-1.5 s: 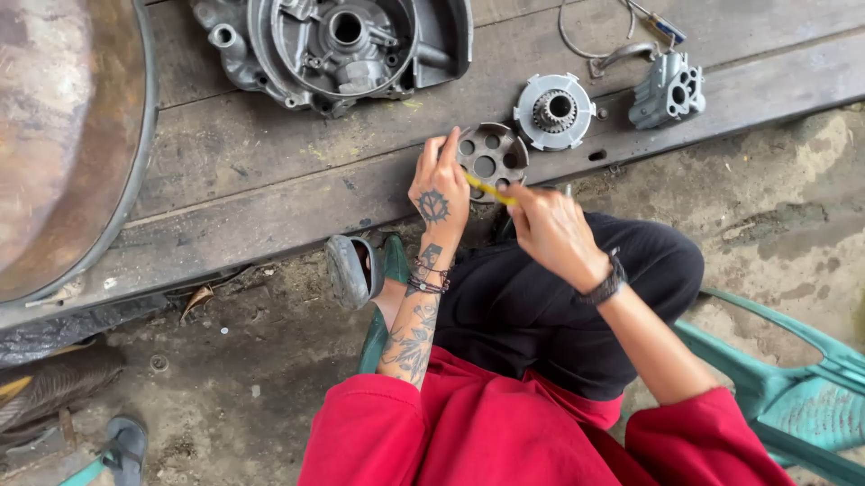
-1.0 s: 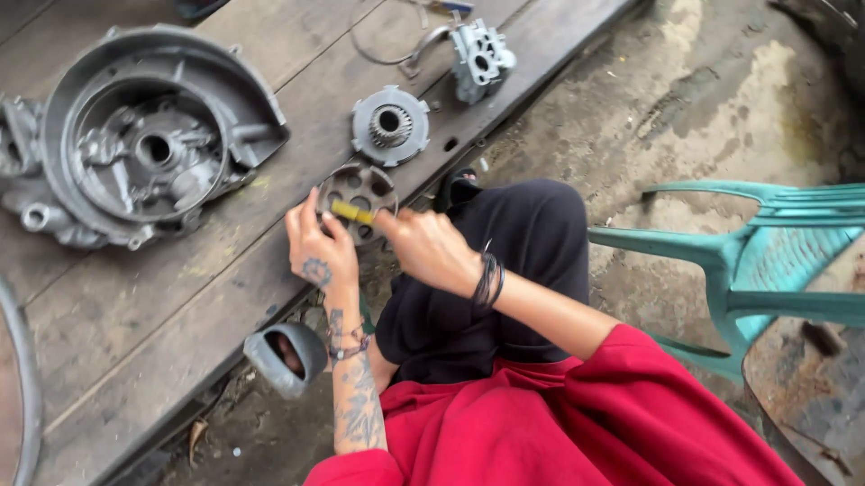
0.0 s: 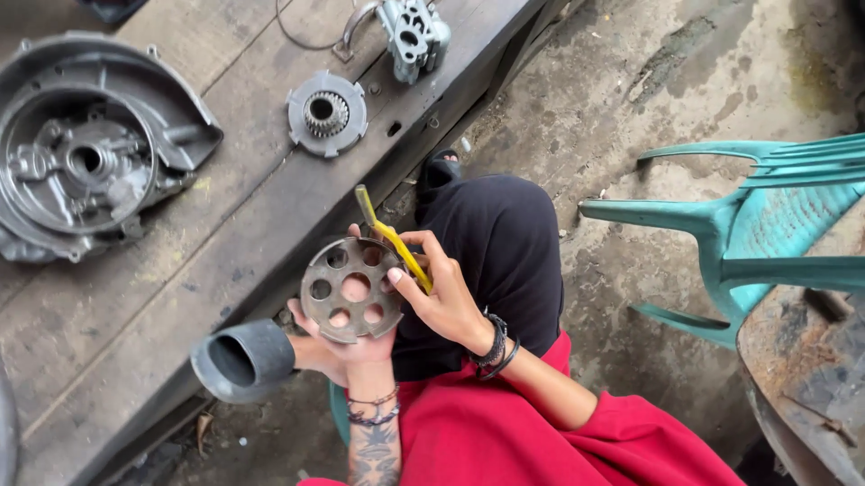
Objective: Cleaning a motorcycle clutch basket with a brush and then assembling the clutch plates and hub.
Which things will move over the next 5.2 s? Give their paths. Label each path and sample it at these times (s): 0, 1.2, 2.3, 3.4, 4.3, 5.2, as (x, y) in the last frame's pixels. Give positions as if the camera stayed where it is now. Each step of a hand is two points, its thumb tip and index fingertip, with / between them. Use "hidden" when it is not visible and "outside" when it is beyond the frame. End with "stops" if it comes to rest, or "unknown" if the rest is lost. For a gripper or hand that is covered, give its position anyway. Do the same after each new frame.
perforated metal clutch basket: (354, 288) (229, 391) (271, 199) (298, 205) (232, 217) (232, 217)
yellow-handled wire brush: (393, 240) (355, 290) (305, 174) (301, 173) (314, 133) (314, 133)
grey metal carburetor: (414, 34) (414, 34) (414, 34) (414, 34) outside (257, 324)
left hand: (270, 289)/(317, 232) (165, 425)/(232, 317) (260, 201)/(224, 192) (331, 236)/(238, 196) (288, 340)/(260, 288) (220, 333)/(256, 318)
right hand: (394, 272)/(393, 239) (349, 354)/(335, 328) (312, 206)/(288, 186) (318, 175)/(310, 175) (386, 42)/outside (259, 380)/(183, 378)

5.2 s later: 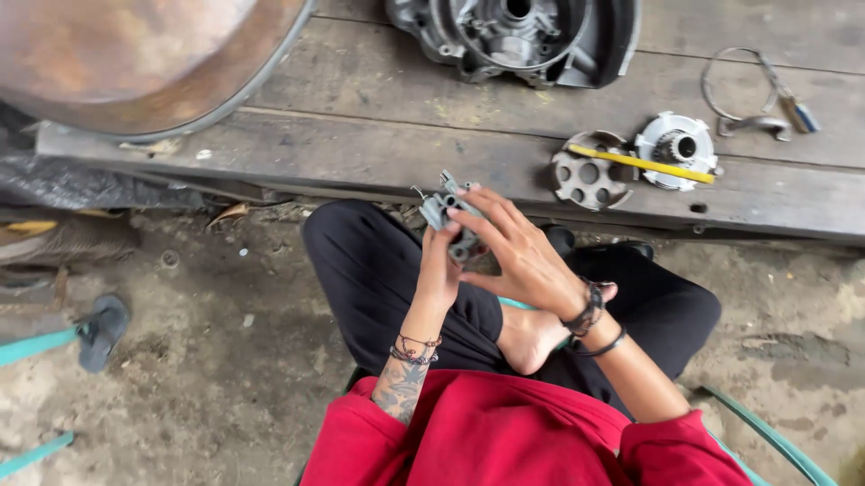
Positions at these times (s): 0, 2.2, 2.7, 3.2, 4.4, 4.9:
yellow-handled wire brush: (641, 163) (652, 140) (660, 153) (668, 166) stops
grey metal carburetor: (453, 216) (263, 272) (241, 267) (182, 280) (52, 390) (31, 401)
left hand: (465, 204)/(443, 204) (206, 319)/(215, 287) (183, 325)/(199, 279) (136, 317)/(149, 275) (24, 428)/(30, 380) (10, 442)/outside
right hand: (462, 274)/(450, 214) (681, 144)/(675, 134) unknown

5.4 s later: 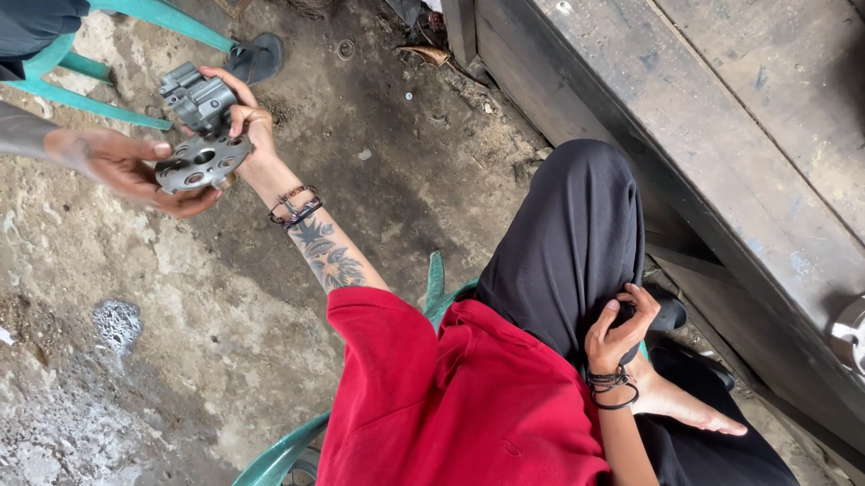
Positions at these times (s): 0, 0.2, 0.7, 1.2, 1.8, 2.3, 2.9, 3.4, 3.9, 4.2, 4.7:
yellow-handled wire brush: outside outside outside outside outside outside outside outside (765, 461) (739, 454) outside
grey metal carburetor: (199, 99) (187, 94) (170, 88) hidden hidden hidden hidden hidden hidden hidden hidden
perforated clutch hub plate with shaft: (203, 161) (192, 158) (170, 149) (178, 146) (666, 275) (832, 447) (764, 425) (809, 461) (780, 439) stops
left hand: (181, 122)/(195, 74) (168, 123)/(186, 75) (145, 119)/(168, 75) (151, 135)/(172, 85) (688, 198)/(710, 228) outside/(845, 406) (816, 377)/(775, 378) outside/(807, 395) (821, 411)/(786, 389) (819, 412)/(798, 404) (808, 395)/(796, 397)
right hand: (615, 305)/(631, 286) (615, 306)/(631, 287) (626, 308)/(636, 289) (623, 328)/(630, 313) outside outside outside outside outside outside outside

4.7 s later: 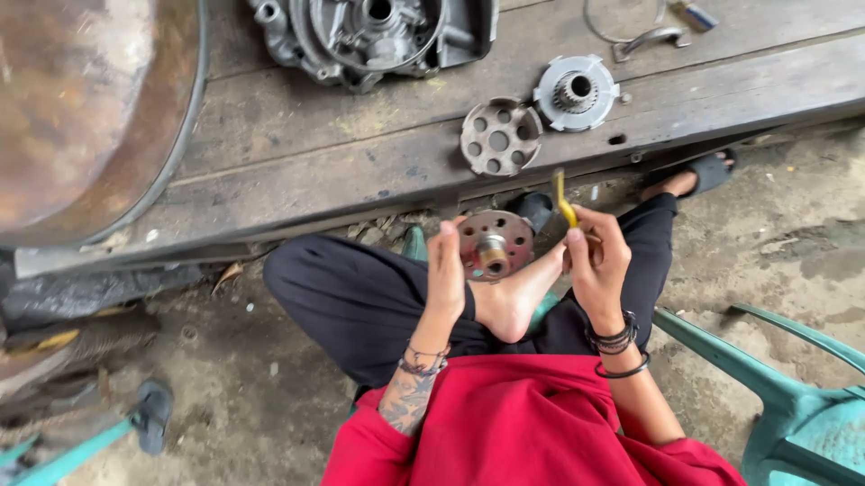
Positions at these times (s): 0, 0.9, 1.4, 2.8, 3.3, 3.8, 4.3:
perforated metal clutch basket: (500, 136) (500, 136) (477, 178) (497, 185) (496, 187) (503, 181) (506, 182)
yellow-handled wire brush: (566, 209) (640, 120) stops
perforated clutch hub plate with shaft: (493, 246) (500, 201) (506, 169) (501, 169) (515, 156) (502, 168) (500, 165)
left hand: (452, 224)/(473, 215) (463, 185)/(462, 182) (500, 216)/(453, 158) (508, 206)/(441, 173) stops
right hand: (576, 231)/(574, 210) (525, 193)/(535, 144) (499, 179)/(500, 151) (495, 177)/(497, 156) (510, 164)/(514, 138) (497, 178)/(500, 156) (495, 175)/(497, 156)

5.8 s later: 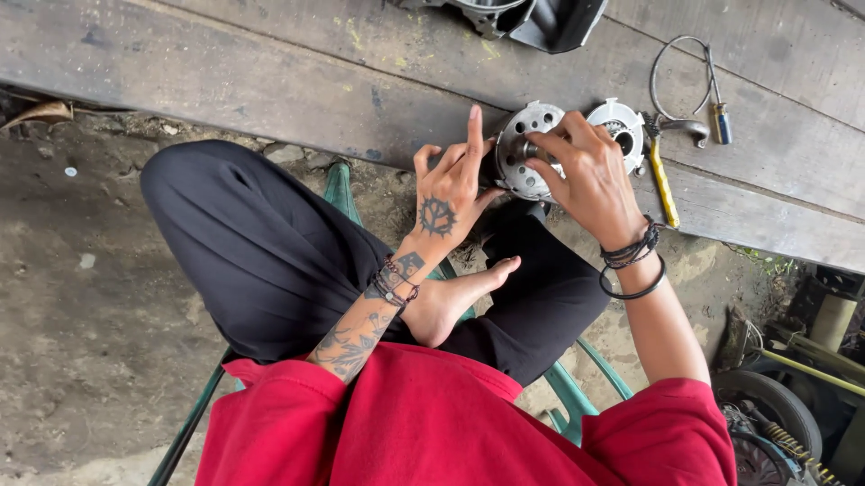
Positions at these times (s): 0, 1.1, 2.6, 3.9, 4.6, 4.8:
perforated metal clutch basket: (514, 155) (539, 167) (559, 165) (583, 161) (546, 170) (543, 170)
perforated clutch hub plate with shaft: (535, 150) (548, 166) (559, 164) (489, 216) (542, 170) (541, 170)
left hand: (499, 181)/(480, 112) (533, 208)/(524, 135) (520, 198)/(597, 134) (419, 198)/(449, 191) (512, 186)/(514, 142) (517, 197)/(513, 140)
right hand: (528, 160)/(531, 140) (542, 180)/(562, 157) (555, 212)/(551, 207) (517, 238)/(541, 199) (529, 177)/(552, 158) (528, 179)/(549, 155)

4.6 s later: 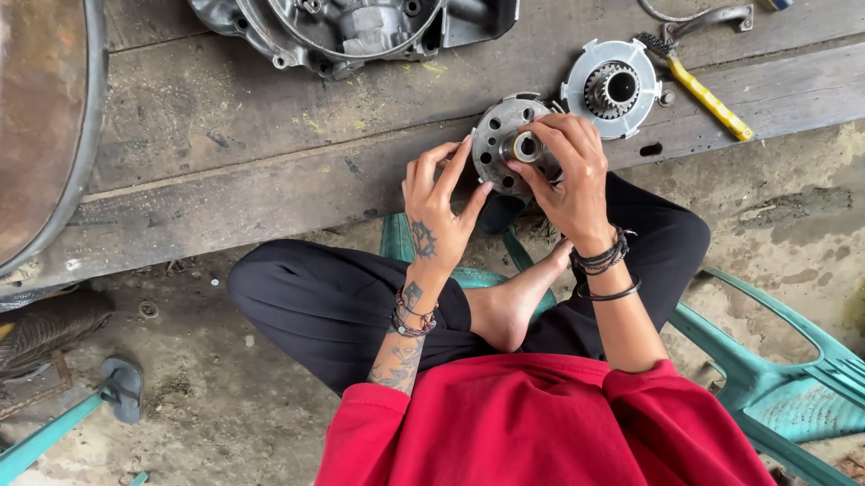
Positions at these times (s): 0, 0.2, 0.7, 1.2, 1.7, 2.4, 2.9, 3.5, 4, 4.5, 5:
left hand: (493, 176)/(472, 135) (506, 183)/(472, 133) (517, 189)/(473, 139) (502, 188)/(467, 147) (494, 188)/(448, 146) (492, 187)/(441, 145) (491, 190)/(448, 147) (510, 206)/(486, 150) (503, 198)/(484, 148) (498, 197)/(486, 159) (478, 158)/(471, 166)
right hand: (508, 158)/(523, 129) (510, 160)/(518, 127) (517, 158)/(520, 127) (517, 160)/(516, 128) (511, 167)/(512, 135) (510, 167)/(516, 137) (514, 169)/(520, 141) (526, 180)/(521, 145) (514, 126)/(501, 96) (503, 130)/(502, 106) (500, 128)/(509, 106)

